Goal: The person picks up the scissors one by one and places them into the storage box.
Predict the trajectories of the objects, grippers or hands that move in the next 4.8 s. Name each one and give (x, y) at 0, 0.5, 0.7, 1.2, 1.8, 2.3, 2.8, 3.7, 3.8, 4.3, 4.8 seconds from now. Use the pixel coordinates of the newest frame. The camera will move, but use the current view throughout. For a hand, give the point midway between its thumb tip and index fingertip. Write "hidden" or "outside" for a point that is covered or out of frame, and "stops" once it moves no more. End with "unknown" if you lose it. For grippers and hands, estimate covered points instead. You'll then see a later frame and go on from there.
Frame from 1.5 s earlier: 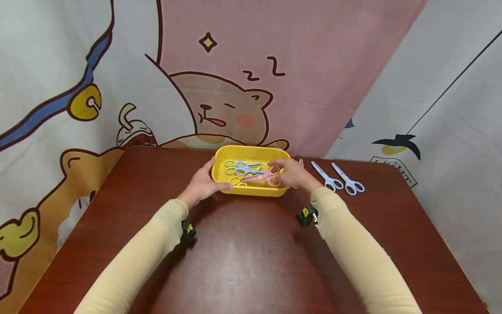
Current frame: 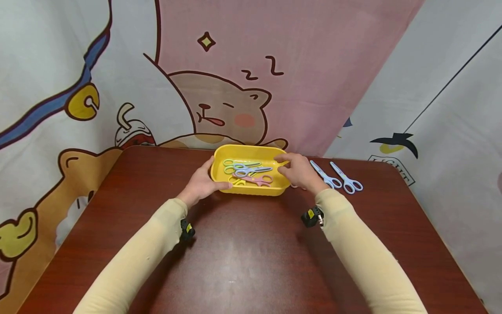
right hand: (282, 165) (296, 160) (299, 161) (303, 168) (303, 174) (303, 178) (303, 179) (306, 178) stops

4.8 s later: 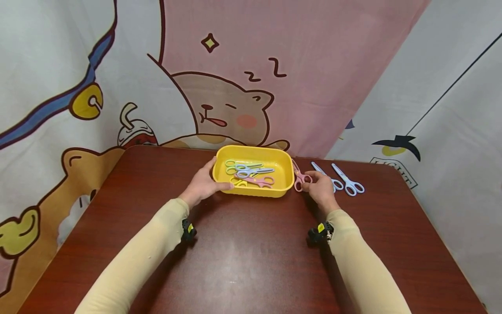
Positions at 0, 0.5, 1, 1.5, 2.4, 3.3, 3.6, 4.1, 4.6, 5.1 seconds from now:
pink scissors: (300, 174) (302, 177) (305, 175) (310, 169) (308, 164) (295, 164) (292, 164) (283, 168) (277, 170) (273, 172)
right hand: (310, 180) (312, 176) (317, 173) (323, 168) (323, 162) (310, 162) (306, 163) (298, 165) (292, 165) (287, 165)

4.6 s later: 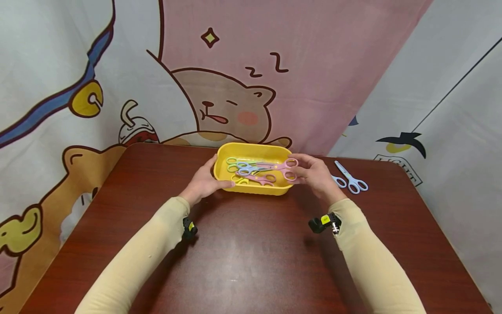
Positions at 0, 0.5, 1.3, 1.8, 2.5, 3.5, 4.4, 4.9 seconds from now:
pink scissors: (279, 167) (275, 170) (268, 177) (267, 182) stops
right hand: (295, 163) (289, 163) (282, 166) (288, 164) (309, 159) (332, 168) (339, 176) (339, 179)

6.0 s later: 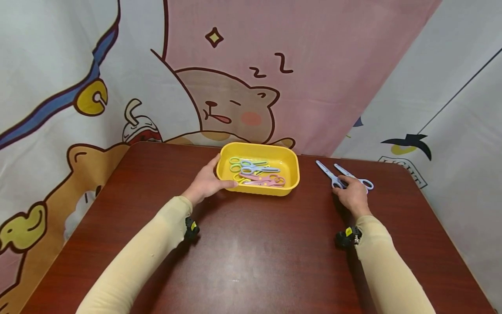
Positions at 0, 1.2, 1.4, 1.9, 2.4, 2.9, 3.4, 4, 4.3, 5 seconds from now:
light blue scissors: (333, 177) (332, 176) (331, 176) (330, 175) (329, 174) (326, 171) (320, 169) (315, 168) (313, 168) (308, 166)
right hand: (343, 183) (345, 183) (345, 181) (345, 178) (343, 175) (342, 173) (337, 171) (334, 169) (332, 169) (329, 166)

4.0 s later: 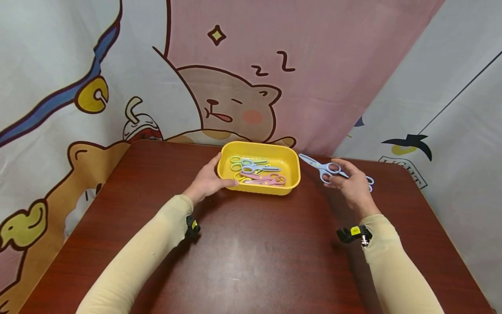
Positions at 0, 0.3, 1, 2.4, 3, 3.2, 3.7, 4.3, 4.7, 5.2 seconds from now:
light blue scissors: (320, 167) (318, 166) (315, 164) (293, 161) (284, 159) (282, 157) (277, 156) (271, 153) (267, 154) (261, 160)
right hand: (335, 169) (333, 168) (330, 165) (309, 161) (301, 157) (298, 156) (293, 153) (286, 151) (282, 151) (275, 155)

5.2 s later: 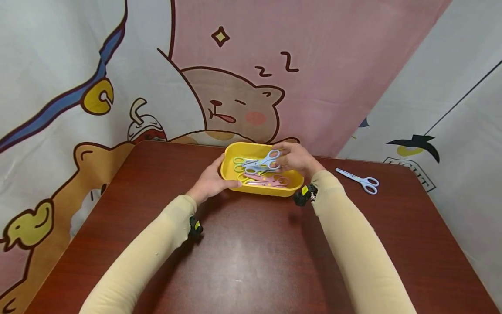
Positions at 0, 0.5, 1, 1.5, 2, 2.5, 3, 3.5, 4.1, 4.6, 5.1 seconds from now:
right hand: (278, 156) (279, 160) (280, 158) (283, 158) (299, 156) (322, 154) (340, 158) (354, 165) (364, 171) (370, 176) (374, 179)

